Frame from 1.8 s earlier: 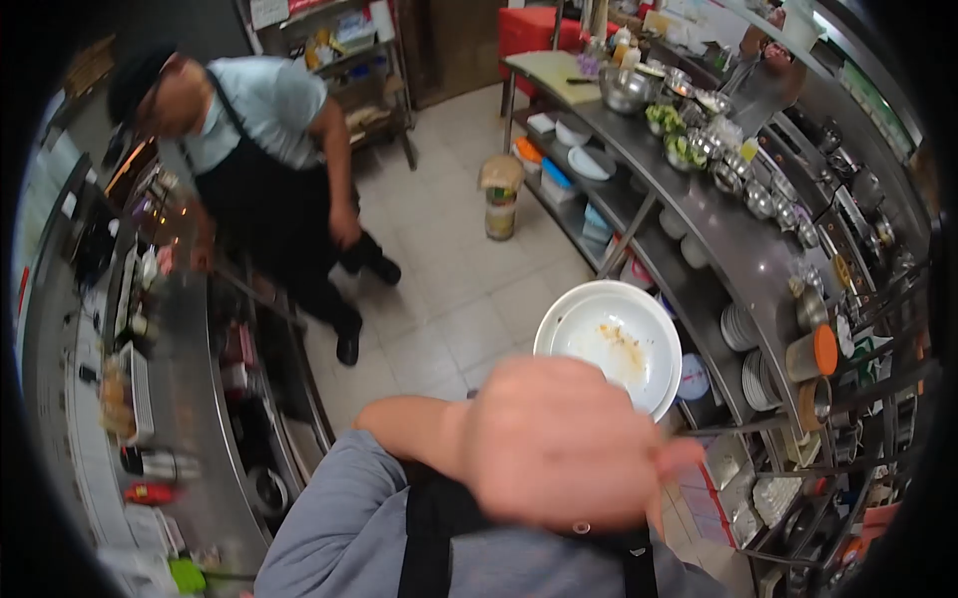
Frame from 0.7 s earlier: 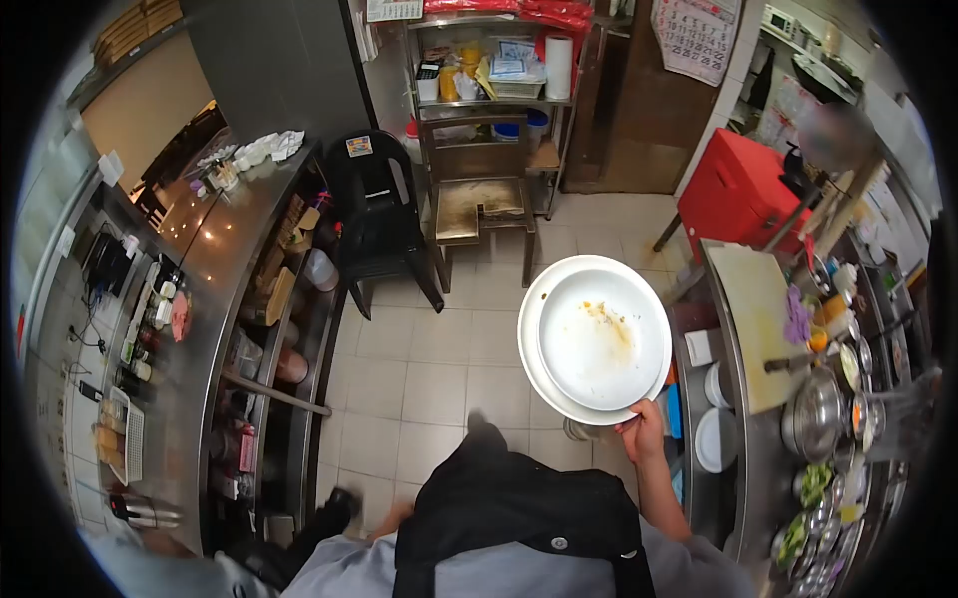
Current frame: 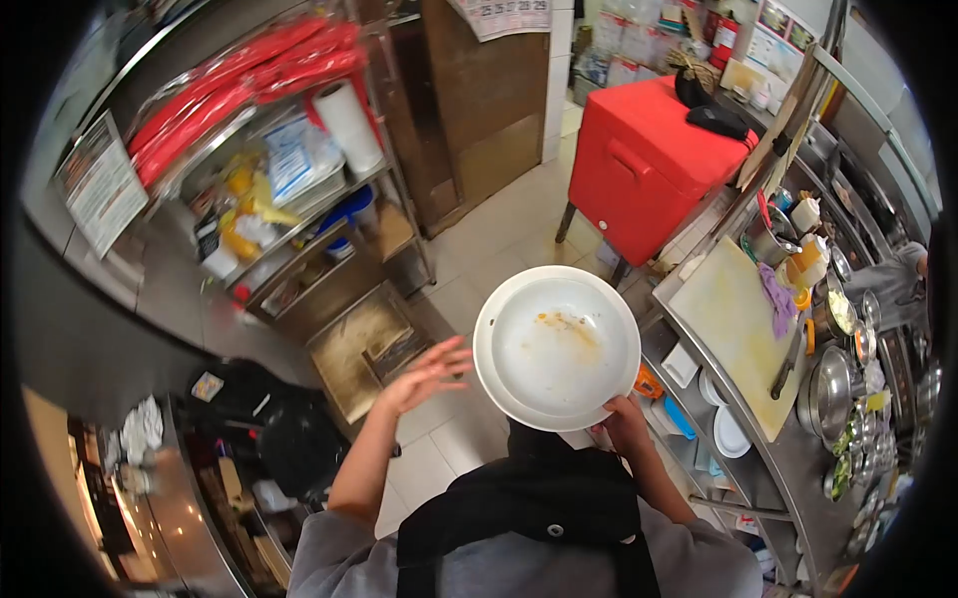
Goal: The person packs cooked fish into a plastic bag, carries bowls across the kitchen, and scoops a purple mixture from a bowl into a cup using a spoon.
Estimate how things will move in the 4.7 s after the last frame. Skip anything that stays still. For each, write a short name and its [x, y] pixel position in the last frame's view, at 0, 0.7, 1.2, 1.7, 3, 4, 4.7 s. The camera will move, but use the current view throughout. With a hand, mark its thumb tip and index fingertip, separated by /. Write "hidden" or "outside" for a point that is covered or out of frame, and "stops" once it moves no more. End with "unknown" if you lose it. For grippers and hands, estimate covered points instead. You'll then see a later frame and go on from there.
stack of dirty white bowls: [557, 348] [492, 135] [524, 71] [580, 53] [605, 30] [553, 20] [516, 13]
left hand: [442, 367]/[461, 339] [455, 164]/[465, 155] [489, 77]/[501, 76] [548, 50]/[560, 54] [590, 32]/[595, 33] [555, 23]/[549, 26] [512, 13]/[514, 16]
right hand: [608, 402]/[599, 389] [542, 144]/[527, 154] [552, 157]/[543, 168] [568, 123]/[562, 134] [627, 46]/[624, 48] [571, 21]/[567, 23] [531, 12]/[528, 14]

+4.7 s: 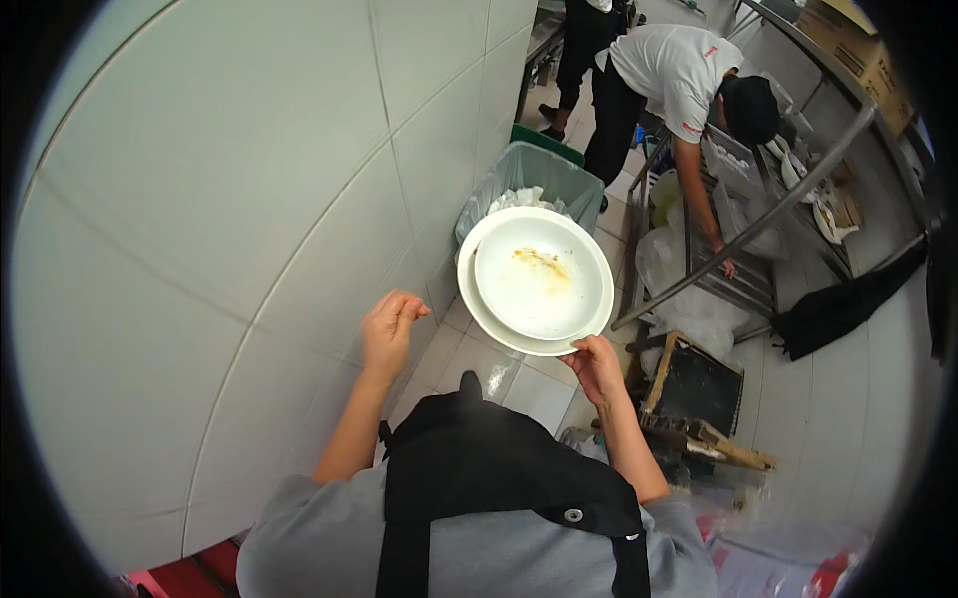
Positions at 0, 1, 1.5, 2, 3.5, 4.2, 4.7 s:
stack of dirty white bowls: [536, 281] [574, 63] [534, 48] [525, 47] hidden hidden hidden
left hand: [415, 300]/[413, 313] [527, 202]/[535, 183] [569, 170]/[571, 157] [573, 160]/[575, 147] [442, 585]/[441, 582] outside [208, 537]/[211, 533]
right hand: [578, 339]/[565, 328] [592, 83]/[585, 81] [540, 64]/[532, 65] [522, 57]/[515, 63] outside outside/[254, 596] [188, 534]/[192, 530]

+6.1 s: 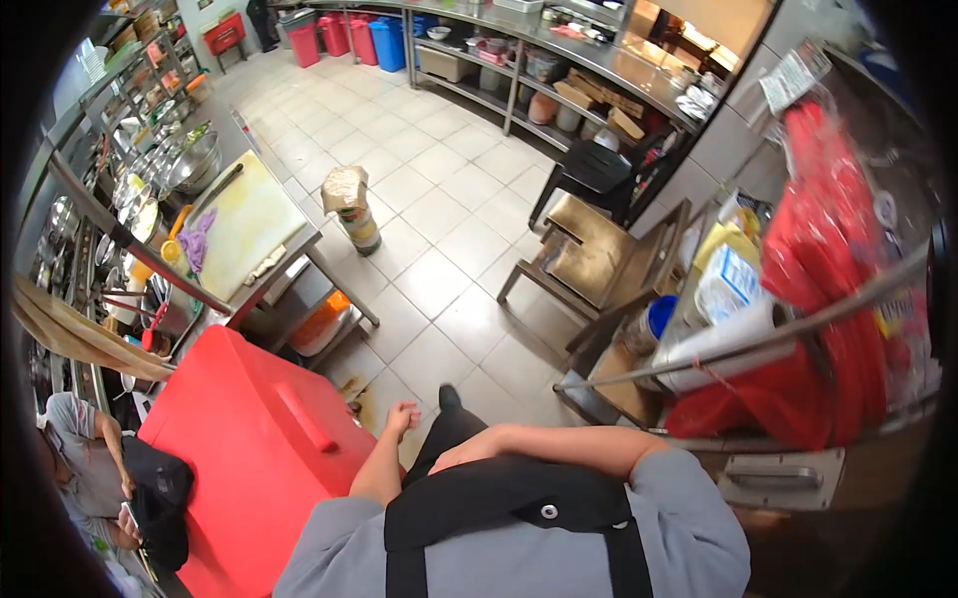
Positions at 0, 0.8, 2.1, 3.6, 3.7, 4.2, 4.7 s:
left hand: [411, 410]/[416, 402] [406, 213]/[411, 212] [494, 62]/[502, 62] [541, 62]/[549, 62] [542, 63]/[549, 63] [473, 84]/[474, 86] [396, 111]/[390, 116]
right hand: [446, 485]/[430, 491] [432, 147]/[417, 161] [561, 37]/[558, 40] [554, 71]/[554, 74] [554, 71]/[554, 74] [541, 74]/[544, 76] [450, 79]/[451, 81]

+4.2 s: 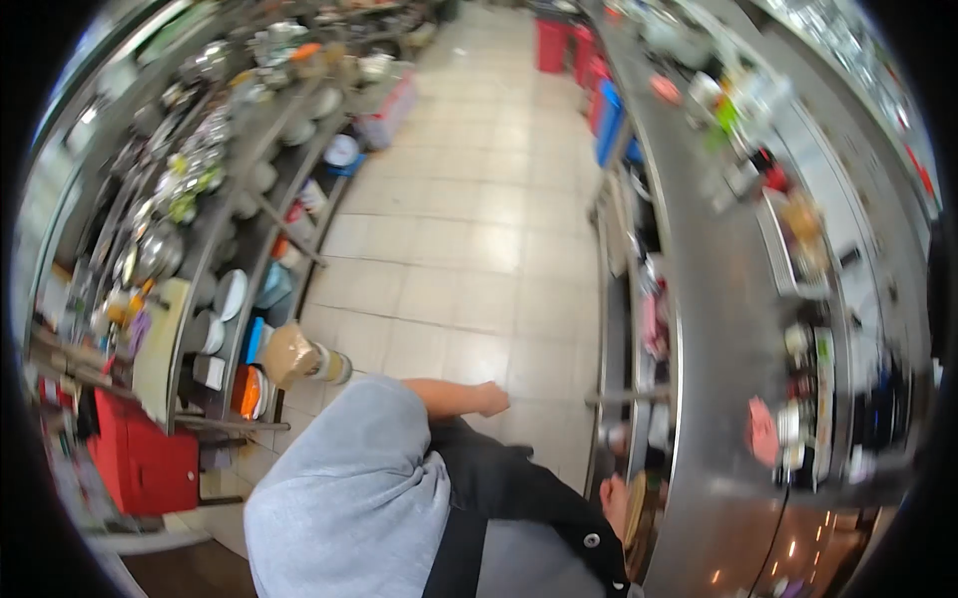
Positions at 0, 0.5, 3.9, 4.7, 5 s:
white paper cup: hidden hidden hidden [367, 99] [442, 115]
left hand: [489, 409]/[493, 408] [330, 367]/[333, 357] [59, 159]/[58, 160] [334, 95]/[341, 96] [412, 106]/[425, 79]
right hand: [618, 475]/[615, 484] [474, 365]/[478, 366] [329, 227]/[333, 229] [373, 98]/[376, 100] [447, 111]/[455, 112]

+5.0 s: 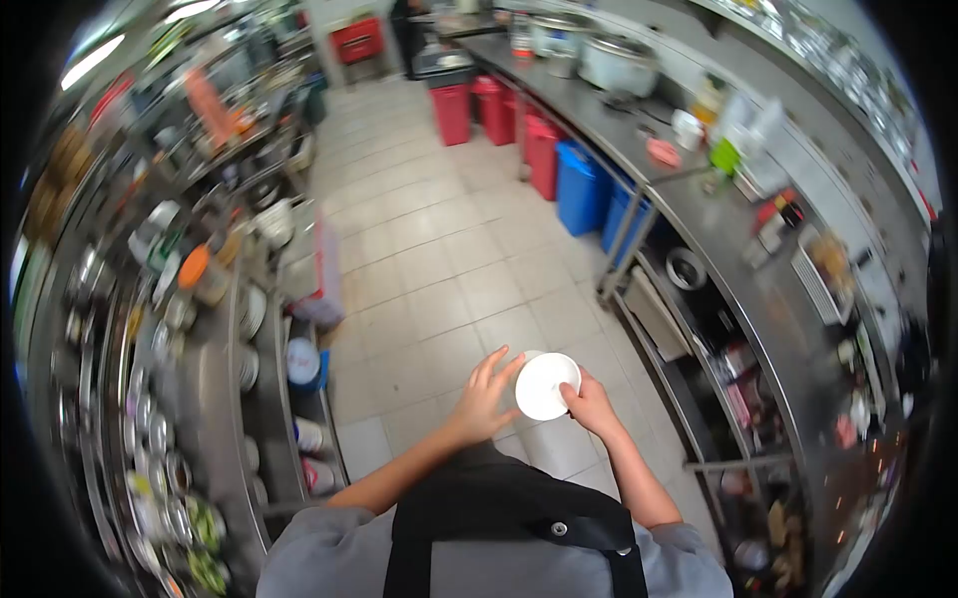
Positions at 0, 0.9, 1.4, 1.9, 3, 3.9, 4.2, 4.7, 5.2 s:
white paper cup: [548, 386] [702, 241] [727, 203] [734, 193] stops
white bowl of purple mixture: hidden hidden hidden hidden [626, 261] [669, 167] [693, 175] [708, 182] [708, 187]
white spoon: hidden hidden hidden hidden [623, 273] [672, 183] [697, 170] [720, 169] [718, 177]
left hand: [521, 411]/[518, 359] [664, 238]/[677, 216] [661, 242]/[658, 250] [665, 265]/[663, 272] [612, 253]/[611, 251] [652, 163]/[652, 167] [676, 166]/[676, 171] [690, 167]/[690, 175] [691, 174]/[698, 184]
right hand: [564, 385]/[563, 372] [709, 265]/[706, 270] [733, 224]/[732, 237] [692, 273]/[682, 281] [687, 256]/[683, 261] [685, 180]/[690, 169] [696, 182]/[697, 178] [715, 175]/[717, 176] [713, 180]/[714, 183]

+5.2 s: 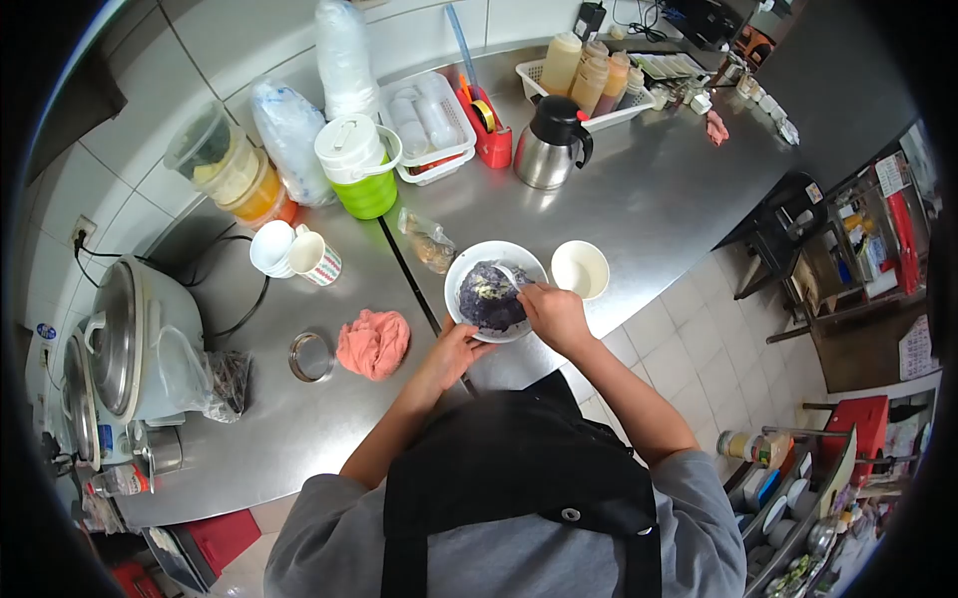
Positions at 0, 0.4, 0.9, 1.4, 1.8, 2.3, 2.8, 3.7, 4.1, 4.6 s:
white bowl of purple mixture: [495, 292] [500, 292] [506, 303] [513, 292] [520, 285] [514, 273] [506, 276] [514, 275] [518, 280] [534, 295]
white spoon: [509, 280] [510, 292] [511, 299] [535, 298] [556, 286] [611, 269] [588, 280] [554, 268] [542, 303] [545, 306]
left hand: [473, 326]/[470, 303] [477, 327]/[466, 299] [490, 344]/[457, 288] [496, 334]/[460, 282] [502, 325]/[466, 275] [495, 311]/[456, 267] [487, 315]/[452, 270] [500, 322]/[458, 271] [508, 321]/[463, 272] [523, 336]/[483, 280]
right hand: [524, 299]/[531, 300] [525, 310]/[526, 307] [534, 303]/[525, 309] [566, 304]/[552, 309] [591, 297]/[570, 301] [632, 287]/[620, 289] [602, 310]/[604, 297] [572, 299]/[573, 290] [558, 315]/[553, 314] [570, 308]/[559, 315]

